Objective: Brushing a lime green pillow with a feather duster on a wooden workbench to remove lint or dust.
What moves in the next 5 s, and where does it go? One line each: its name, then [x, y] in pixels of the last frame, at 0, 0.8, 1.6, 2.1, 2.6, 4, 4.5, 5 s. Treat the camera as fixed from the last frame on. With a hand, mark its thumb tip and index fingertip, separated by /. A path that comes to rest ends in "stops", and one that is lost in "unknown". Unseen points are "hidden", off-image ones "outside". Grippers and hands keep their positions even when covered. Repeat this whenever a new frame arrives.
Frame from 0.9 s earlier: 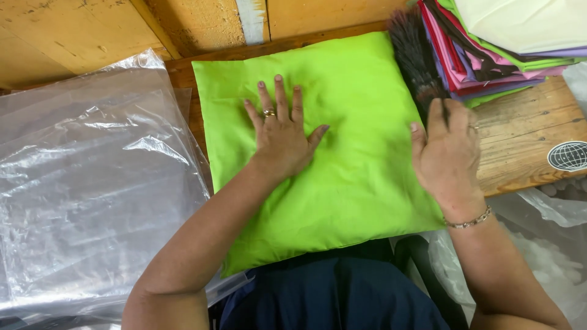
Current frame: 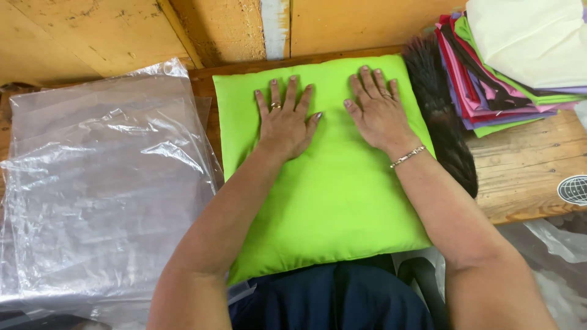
lime green pillow: [321, 167] [327, 155] [322, 152] [326, 147] [336, 140] [332, 122] [331, 132] [322, 139]
dark feather duster: [440, 117] [440, 117] [440, 117] [440, 117] [440, 117] [440, 117] [463, 108] [441, 112]
left hand: [319, 113]/[309, 87] [334, 106]/[330, 81] [344, 92]/[339, 77] [344, 90]/[341, 64] [317, 87]/[311, 85] [347, 151]/[327, 118] [314, 178]/[329, 129] [369, 182]/[345, 119]
right hand: [344, 104]/[354, 80] [342, 98]/[344, 80] [364, 88]/[361, 73] [361, 89]/[369, 66] [386, 71]/[403, 64] [403, 151]/[399, 133] [470, 156]/[471, 156] [461, 160]/[467, 146]

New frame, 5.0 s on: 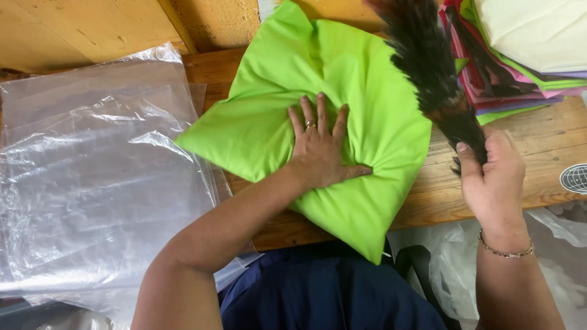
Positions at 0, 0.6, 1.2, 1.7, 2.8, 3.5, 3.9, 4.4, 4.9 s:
lime green pillow: [321, 128] [332, 135] [336, 150] [328, 150] [325, 143] [327, 126] [333, 128] stops
dark feather duster: [445, 99] [356, 145] [388, 100] [431, 88] [435, 95] stops
left hand: [369, 172]/[344, 108] [342, 148]/[305, 106] [341, 174]/[315, 115] [338, 142]/[311, 97] [302, 132]/[269, 95] [328, 136]/[306, 101] [330, 153]/[312, 119] [328, 187]/[316, 149] [346, 208]/[337, 172]
right hand: [465, 149]/[471, 135] [406, 170]/[390, 151] [423, 138]/[414, 108] [418, 120]/[440, 91] [387, 119]/[409, 98] [346, 147]/[364, 109] [349, 171]/[365, 132] [358, 197]/[379, 158] [353, 189]/[368, 152]

